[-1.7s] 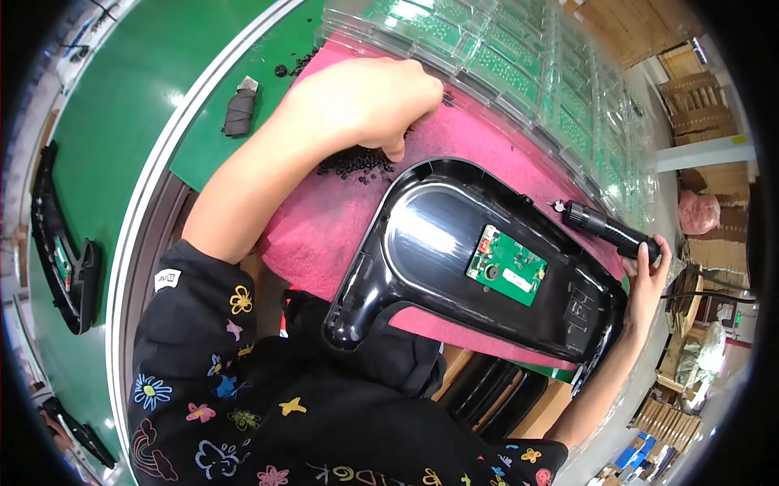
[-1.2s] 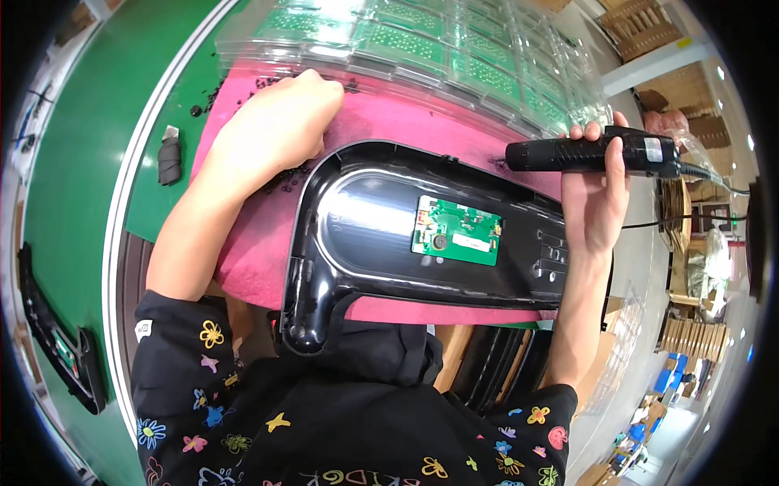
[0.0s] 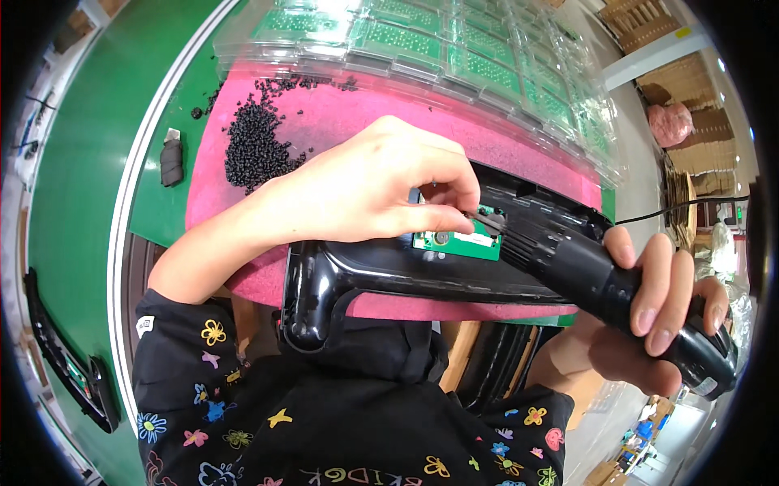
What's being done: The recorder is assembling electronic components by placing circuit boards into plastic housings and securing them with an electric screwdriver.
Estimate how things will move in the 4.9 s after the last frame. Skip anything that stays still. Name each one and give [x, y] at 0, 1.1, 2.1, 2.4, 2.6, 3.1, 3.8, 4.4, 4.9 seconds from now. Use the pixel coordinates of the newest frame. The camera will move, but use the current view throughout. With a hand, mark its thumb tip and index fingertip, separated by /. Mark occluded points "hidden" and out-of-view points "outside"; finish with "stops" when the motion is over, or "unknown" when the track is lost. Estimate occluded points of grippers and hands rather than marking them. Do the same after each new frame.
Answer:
black electric screwdriver: [611, 292] [617, 249] [604, 218] [604, 271] [604, 278] [597, 277] [561, 210] [561, 164] [568, 179]
left hand: [453, 223]/[455, 204] [436, 244]/[430, 224] [424, 241]/[421, 223] [448, 243]/[438, 221] [458, 246]/[450, 222] [465, 233]/[462, 236] [453, 156]/[440, 147] [432, 191]/[439, 178] [431, 197]/[436, 185]
right hand: [656, 420]/[708, 330] [659, 262]/[648, 214] [617, 208]/[606, 170] [681, 313]/[679, 265] [684, 340]/[691, 285] [685, 352]/[694, 291] [568, 202]/[562, 152] [541, 177]/[519, 141] [544, 182]/[523, 149]

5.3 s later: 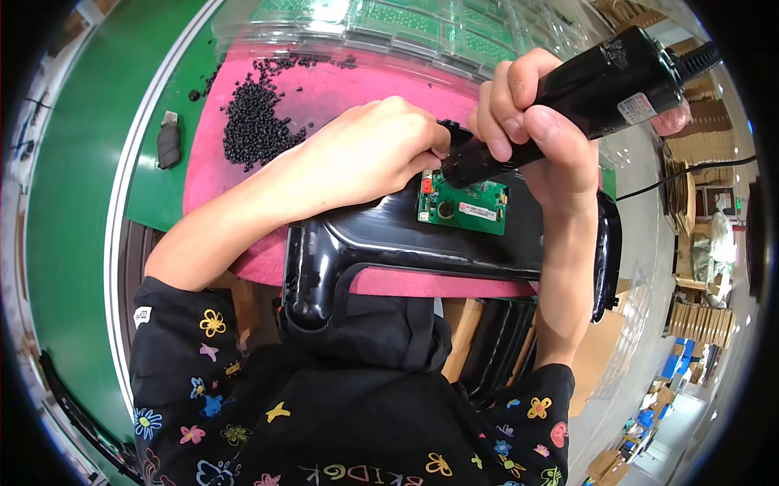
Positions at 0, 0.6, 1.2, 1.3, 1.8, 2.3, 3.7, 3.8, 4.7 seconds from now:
black electric screwdriver: [562, 109] [612, 206] [589, 219] [581, 217] [568, 185] [559, 198] [605, 225] [608, 227] [606, 188]
left hand: [435, 160]/[437, 151] [454, 185]/[450, 167] [449, 191]/[439, 175] [452, 181]/[437, 167] [440, 166]/[429, 146] [431, 183]/[427, 164] [426, 149]/[437, 128] [430, 152]/[443, 135] [427, 125]/[458, 110]
right hand: [540, 122]/[516, 99] [710, 235]/[692, 198] [642, 233]/[618, 185] [626, 230]/[601, 181] [541, 215]/[534, 156] [571, 207]/[549, 155] [637, 241]/[645, 198] [634, 238]/[643, 202] [640, 157]/[629, 139]

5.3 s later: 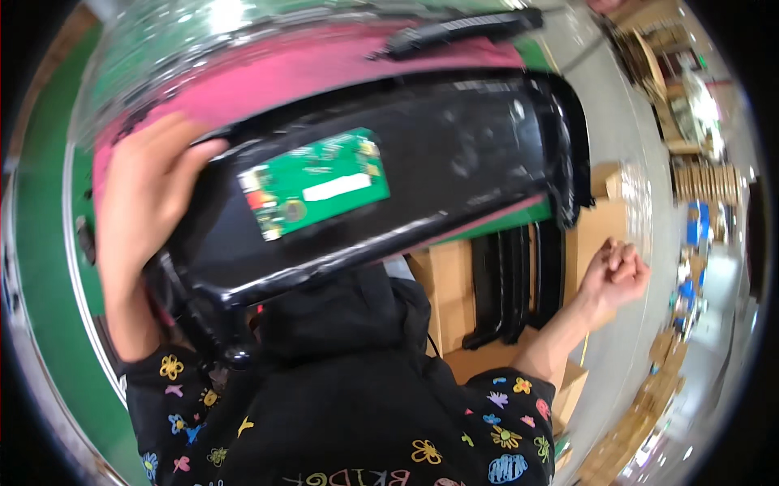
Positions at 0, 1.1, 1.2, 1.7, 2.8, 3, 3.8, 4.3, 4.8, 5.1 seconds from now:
black plastic housing with circuit board: [365, 182] [22, 269] [22, 272] [64, 368] stops
black plastic housing: [487, 289] [455, 274] [447, 274] [462, 278] [356, 193] [351, 186] [337, 180] stops
green circuit board: hidden hidden hidden hidden hidden outside outside [297, 118] [312, 157] [297, 182]
left hand: [202, 153]/[193, 147] [18, 301]/[21, 289] [17, 301]/[20, 290] unknown
right hand: [640, 260]/[620, 283] [435, 281]/[449, 274] [430, 283]/[439, 276] [465, 279]/[468, 283] outside outside outside [350, 77]/[319, 47] [369, 93]/[346, 82] [374, 244]/[371, 122]

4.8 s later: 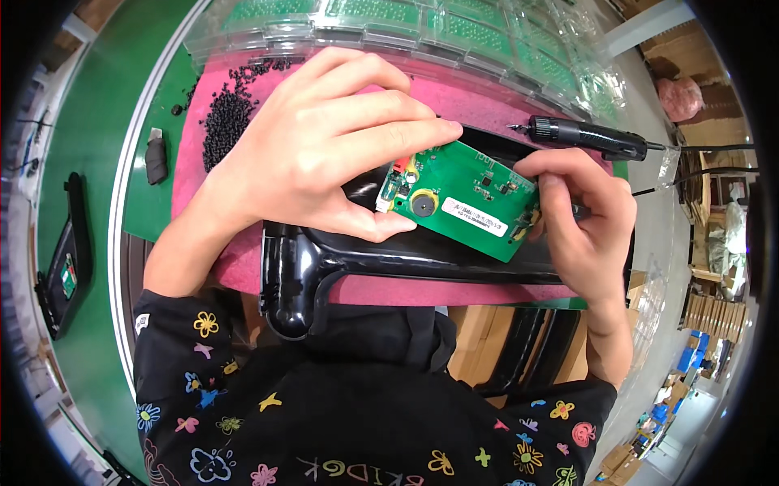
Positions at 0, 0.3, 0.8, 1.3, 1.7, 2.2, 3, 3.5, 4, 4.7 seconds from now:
green circuit board: [460, 198] [455, 217] [457, 236] [455, 202] stops
left hand: [396, 208]/[445, 121] [390, 223]/[435, 144] [400, 266]/[440, 194] [385, 227]/[432, 161] [386, 229]/[427, 161] [383, 234]/[432, 165] [389, 230]/[429, 160] [390, 232]/[430, 161] [391, 232]/[430, 162] [411, 200]/[416, 131]
right hand: [537, 178]/[527, 161] [493, 292]/[529, 200] [488, 286]/[521, 219] [494, 240]/[509, 176] [494, 238]/[505, 174] [491, 244]/[512, 183] [494, 235]/[515, 191] unknown

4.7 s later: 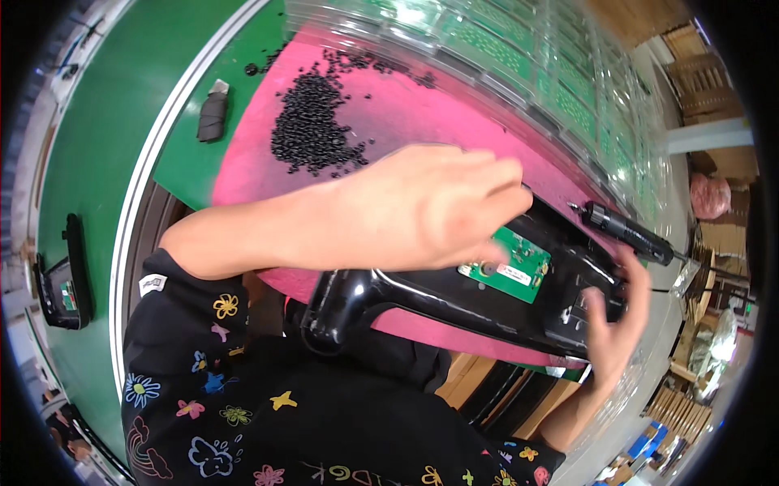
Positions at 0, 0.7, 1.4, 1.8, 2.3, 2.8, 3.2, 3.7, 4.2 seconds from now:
black electric screwdriver: [626, 232] [648, 212] [643, 285] [637, 349] [619, 353] [645, 336] [640, 309] [640, 284] [634, 329]
left hand: [480, 255]/[506, 194] [367, 140]/[382, 125] [508, 206]/[519, 195] [493, 218]/[500, 205] [489, 253]/[504, 224] [485, 243]/[496, 232] [456, 268]/[465, 250] [442, 254]/[440, 240] [459, 257]/[465, 241]
right hand: [586, 291]/[623, 249] [673, 232]/[693, 233] [711, 353]/[723, 300] [668, 450]/[705, 397] [643, 455]/[691, 395] [672, 359]/[694, 321] [659, 309]/[674, 273] [653, 284]/[659, 250] [658, 353]/[680, 319]

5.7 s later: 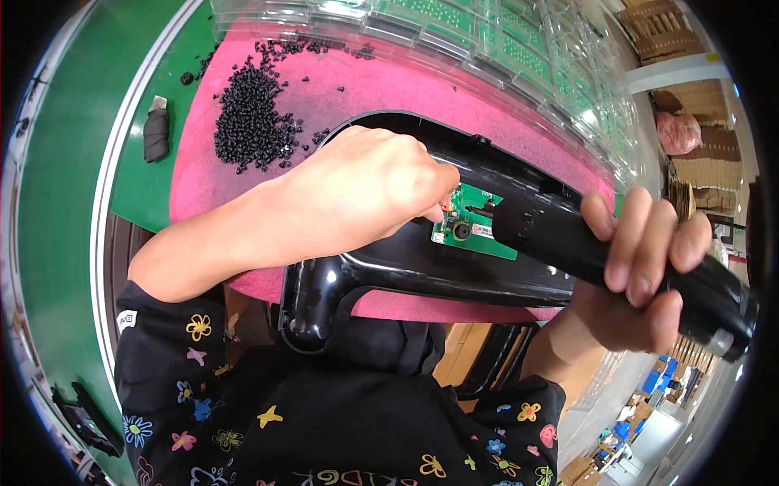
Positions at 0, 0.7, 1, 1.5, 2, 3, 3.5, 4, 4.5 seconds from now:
black electric screwdriver: [621, 261] [603, 195] [602, 173] [615, 268] [611, 293] [593, 277] [594, 278] [615, 312] [640, 304]
left hand: [429, 214]/[424, 192] [435, 201]/[432, 182] [434, 205]/[436, 184] [434, 212]/[437, 196] [440, 224]/[442, 203] [443, 181]/[479, 158] [437, 206]/[489, 167] [444, 229]/[491, 205] [425, 249]/[411, 97]
right hand: [666, 320]/[685, 258] [594, 202]/[597, 153] [599, 193]/[583, 137] [667, 334]/[672, 258] [673, 376]/[690, 305] [555, 322]/[585, 249] [546, 327]/[577, 244] [659, 416]/[699, 343] [661, 340]/[679, 288]

